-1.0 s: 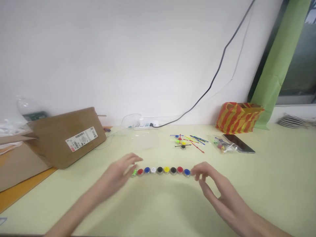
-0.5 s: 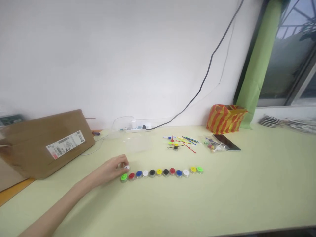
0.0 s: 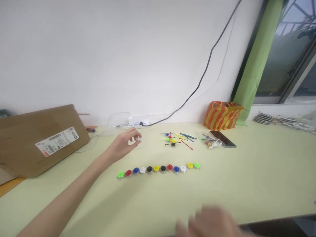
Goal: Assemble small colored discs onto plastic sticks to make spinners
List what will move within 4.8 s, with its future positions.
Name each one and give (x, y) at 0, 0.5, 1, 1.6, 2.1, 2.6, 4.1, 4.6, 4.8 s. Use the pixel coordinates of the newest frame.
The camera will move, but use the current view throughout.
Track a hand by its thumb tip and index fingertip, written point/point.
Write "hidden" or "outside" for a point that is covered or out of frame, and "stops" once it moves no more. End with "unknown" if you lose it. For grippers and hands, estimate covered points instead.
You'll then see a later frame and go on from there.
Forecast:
small white disc: (139, 139) (135, 142) (141, 144) (131, 143) (128, 143) (131, 142) (158, 151) (163, 157) (164, 159)
white plastic stick: hidden hidden hidden hidden (184, 142) (189, 140) (167, 149) (165, 157) (166, 158)
left hand: (139, 140)/(140, 141) (136, 143)/(137, 143) (142, 145)/(144, 144) (131, 143)/(134, 140) (127, 143)/(130, 141) (133, 142)/(134, 142) (163, 156)/(162, 150) (166, 162)/(164, 160) (166, 164)/(164, 162)
right hand: (182, 197)/(175, 194) (193, 141)/(189, 141) (190, 142)/(189, 144) (190, 144)/(189, 146) (189, 144)/(184, 144) (193, 144)/(191, 146) (166, 152)/(168, 152) (164, 160)/(167, 159) (165, 163)/(168, 161)

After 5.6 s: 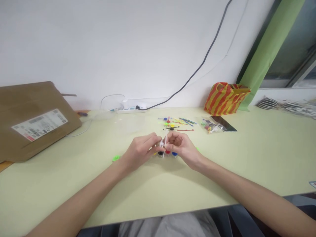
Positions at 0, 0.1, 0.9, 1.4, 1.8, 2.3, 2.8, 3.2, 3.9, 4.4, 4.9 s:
small white disc: (162, 144) (162, 143) (162, 143) (165, 148) (167, 150) (160, 125) (166, 103) (163, 106) hidden hidden hidden
white plastic stick: (165, 145) (165, 144) (165, 144) (167, 145) (169, 147) (162, 124) (167, 103) (164, 105) hidden hidden hidden
left hand: (164, 148)/(161, 146) (164, 148)/(161, 146) (164, 148)/(161, 146) (167, 152)/(162, 151) (169, 156)/(163, 155) (158, 140)/(154, 125) (143, 133)/(147, 121) (126, 123)/(129, 116) (139, 125)/(131, 127) (130, 121)/(141, 110) (125, 124)/(129, 106)
right hand: (162, 146)/(166, 146) (162, 146)/(167, 145) (164, 148)/(167, 145) (164, 151)/(168, 149) (164, 150)/(170, 152) (165, 126)/(162, 128) (167, 111)/(165, 112) (166, 112)/(164, 114) (175, 111)/(168, 108) (151, 117)/(144, 105) (148, 96)/(145, 102)

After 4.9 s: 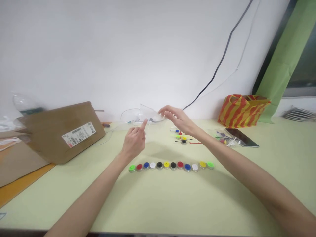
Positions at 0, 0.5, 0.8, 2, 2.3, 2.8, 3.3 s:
clear plastic box lid: (151, 114) (153, 113) (153, 119) (155, 132) (156, 131) (157, 134) (157, 134)
left hand: (142, 135)/(146, 119) (147, 135)/(145, 118) (151, 135)/(149, 121) (158, 147)/(152, 121) (157, 148)/(156, 127) (153, 147)/(155, 129) (152, 146)/(155, 129)
right hand: (163, 112)/(160, 116) (165, 115)/(164, 118) (162, 121)/(158, 127) (163, 142)/(162, 149) (159, 143)/(161, 148) (184, 142)/(182, 140) (186, 141)/(183, 140)

